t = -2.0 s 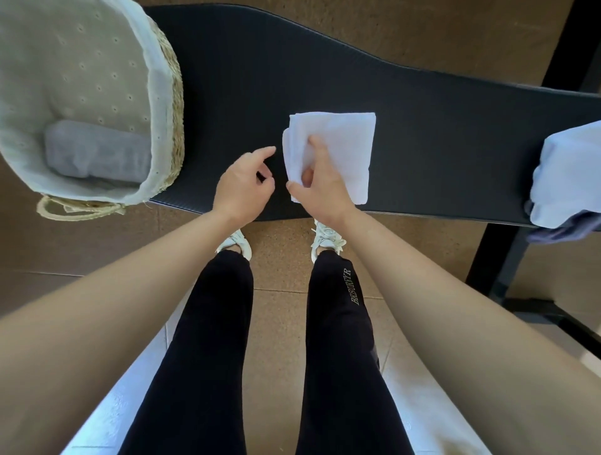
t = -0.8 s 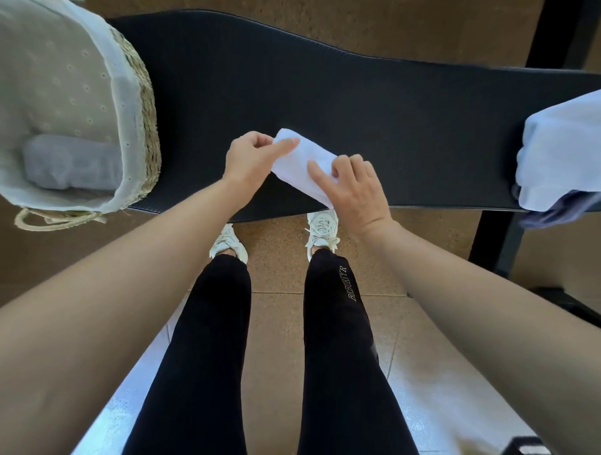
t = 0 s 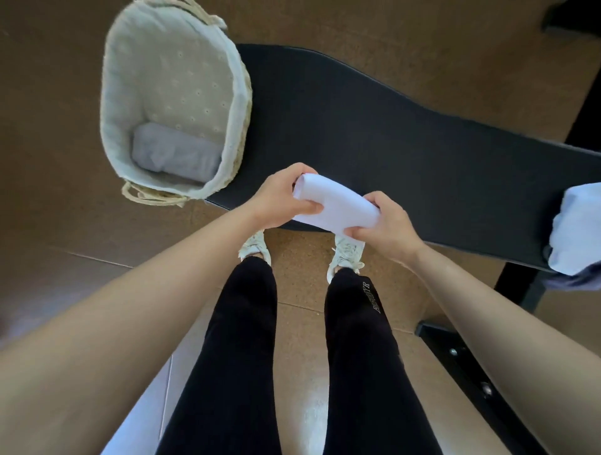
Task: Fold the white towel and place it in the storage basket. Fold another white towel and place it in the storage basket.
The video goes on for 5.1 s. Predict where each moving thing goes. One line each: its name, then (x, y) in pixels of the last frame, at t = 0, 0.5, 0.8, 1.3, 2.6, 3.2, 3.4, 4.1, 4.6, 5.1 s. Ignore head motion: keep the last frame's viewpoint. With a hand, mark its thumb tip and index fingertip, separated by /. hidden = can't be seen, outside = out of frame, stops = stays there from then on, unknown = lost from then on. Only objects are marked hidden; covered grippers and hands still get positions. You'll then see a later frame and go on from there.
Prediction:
white towel: (334, 205) (180, 118) (176, 106) (194, 117) (183, 110) stops
white towel: (579, 228) (579, 228) (579, 228) (579, 228) (579, 228) (579, 228) (589, 218) outside outside (536, 187)
left hand: (318, 207)/(318, 181) (156, 109)/(141, 87) (154, 92)/(145, 87) (172, 126)/(173, 85) (324, 190)/(333, 185) (547, 244)/(548, 241) (582, 236)/(587, 213) outside outside outside
right hand: (347, 230)/(360, 206) (202, 152)/(207, 103) (208, 123)/(212, 105) (210, 131)/(202, 77) (358, 225)/(365, 208) (584, 259)/outside outside outside outside outside

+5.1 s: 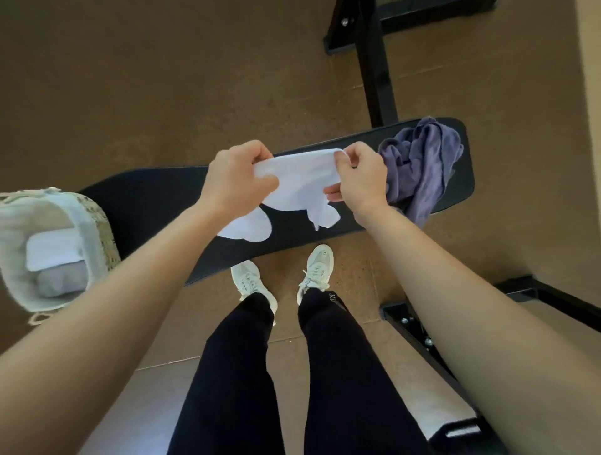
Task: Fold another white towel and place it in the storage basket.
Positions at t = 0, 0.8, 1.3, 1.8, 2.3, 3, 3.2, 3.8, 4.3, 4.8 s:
white towel: (293, 186) (222, 158) (222, 192) (239, 208) (233, 209) (245, 209) (242, 212) (218, 216) (208, 218) (200, 220)
left hand: (267, 176)/(269, 170) (71, 167)/(98, 148) (115, 247)/(143, 232) (220, 262)/(226, 250) (284, 250)/(275, 210) (347, 200)/(350, 185) (344, 203)/(346, 212) (261, 214)/(261, 189) (172, 221)/(165, 192) (136, 234)/(129, 201)
right hand: (340, 151)/(339, 158) (325, 134)/(314, 125) (321, 219)/(313, 203) (325, 246)/(330, 236) (331, 220)/(340, 217) (349, 228)/(352, 221) (346, 232)/(342, 225) (279, 254)/(268, 247) (200, 277)/(187, 272) (162, 284)/(154, 277)

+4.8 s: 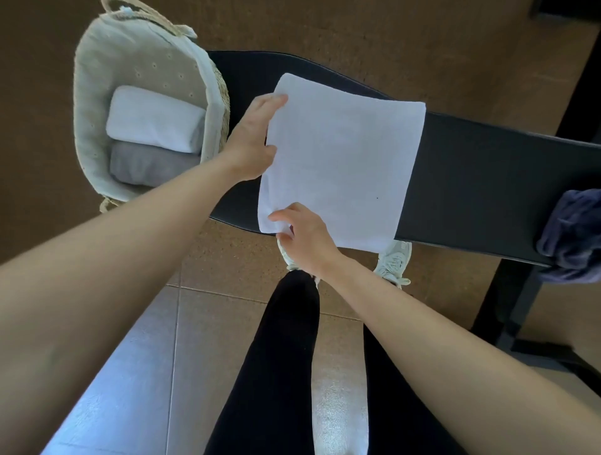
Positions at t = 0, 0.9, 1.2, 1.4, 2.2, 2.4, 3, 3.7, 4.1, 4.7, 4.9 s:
white towel: (338, 164) (338, 166) (350, 188) (353, 205) (358, 180) (357, 176) (354, 175) (357, 172) (374, 174) (335, 180) (332, 181)
left hand: (270, 149)/(280, 100) (281, 214)/(268, 222) (287, 240)/(276, 241) (286, 255)/(274, 245) (290, 166)/(291, 171) (286, 151)/(289, 156) (351, 205)/(359, 156) (359, 197)/(347, 142) (367, 197)/(355, 149) (305, 211)/(308, 183) (293, 212)/(302, 189)
right hand: (283, 230)/(272, 216) (382, 230)/(389, 235) (408, 249)/(412, 253) (422, 258)/(426, 250) (434, 163)/(432, 172) (436, 149)/(431, 162) (418, 189)/(428, 169) (416, 149)/(423, 159) (437, 142)/(437, 154) (311, 179)/(319, 168) (300, 187)/(308, 170)

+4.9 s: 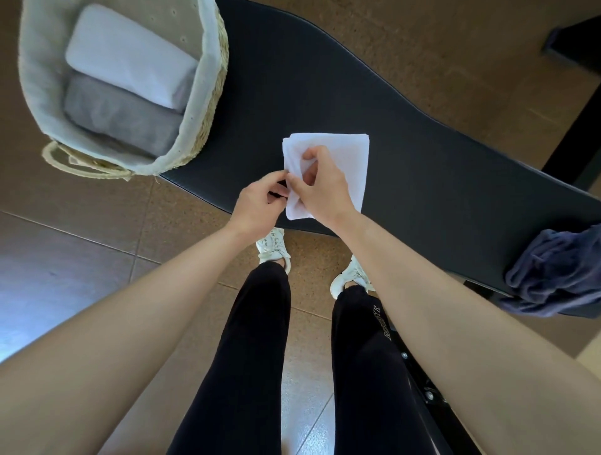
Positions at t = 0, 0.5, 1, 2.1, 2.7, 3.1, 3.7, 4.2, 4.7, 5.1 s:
white towel: (327, 174) (328, 176) (346, 181) (332, 210) (279, 189) (145, 94) outside outside outside outside
left hand: (278, 200)/(292, 177) (310, 207)/(327, 164) (333, 210)/(334, 171) (317, 210)/(313, 176) (273, 193)/(253, 179) (113, 70)/(78, 42) outside outside/(113, 1) (117, 49)/outside (156, 81)/outside
right hand: (291, 174)/(303, 157) (323, 207)/(363, 185) (374, 201)/(385, 187) (352, 225)/(361, 213) (299, 198)/(303, 173) (168, 113)/(179, 66) (162, 30)/(138, 0) (178, 48)/(167, 22) (142, 69)/(170, 17) (150, 90)/(164, 6)

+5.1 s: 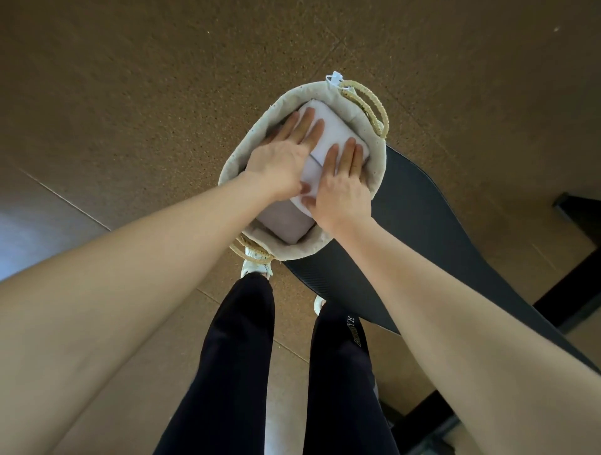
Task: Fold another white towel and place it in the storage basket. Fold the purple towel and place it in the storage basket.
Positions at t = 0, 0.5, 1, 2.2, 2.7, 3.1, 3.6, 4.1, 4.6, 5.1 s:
purple towel: (577, 414) (577, 414) (577, 414) (586, 422) outside outside outside outside (482, 329) (464, 312)
left hand: (309, 187)/(317, 115) (303, 175)/(308, 139) (388, 296)/(394, 292) (563, 416)/(558, 404) outside outside outside outside (382, 334)/(384, 320) (402, 334)/(420, 311)
right hand: (302, 193)/(340, 144) (321, 183)/(336, 162) (425, 311)/(424, 308) (545, 427)/(548, 414) outside outside outside outside (469, 410)/(468, 406) (450, 362)/(462, 336)

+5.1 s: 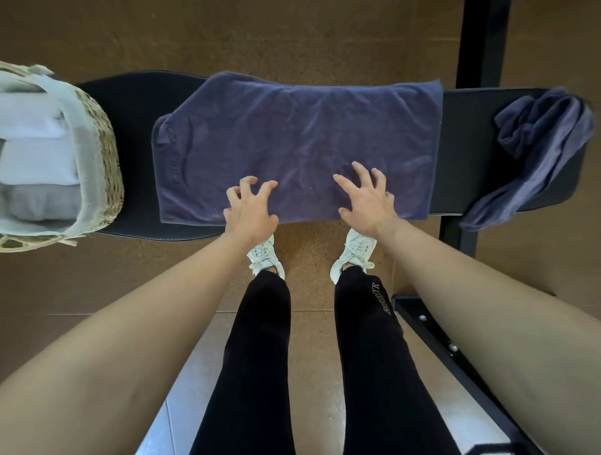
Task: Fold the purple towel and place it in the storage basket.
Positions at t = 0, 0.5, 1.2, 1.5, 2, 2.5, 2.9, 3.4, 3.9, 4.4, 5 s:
purple towel: (300, 153) (311, 160) (306, 153) (305, 155) (306, 155) (305, 149) (299, 152) (308, 142) (312, 139) (279, 148) (229, 142)
left hand: (270, 218)/(274, 187) (219, 168)/(215, 153) (212, 134)/(198, 125) (153, 103)/(165, 99) (276, 212)/(268, 149) (283, 196)/(277, 132) (362, 212)/(373, 180) (415, 162)/(438, 133) (391, 118)/(393, 112) (287, 111)/(286, 69) (173, 113)/(170, 68)
right hand: (344, 209)/(338, 176) (288, 185)/(291, 144) (274, 194)/(272, 131) (274, 194)/(271, 130) (317, 179)/(347, 136) (371, 155)/(400, 119) (429, 184)/(442, 179) (426, 198)/(420, 167) (413, 204)/(400, 186) (327, 218)/(331, 213) (199, 222)/(203, 223)

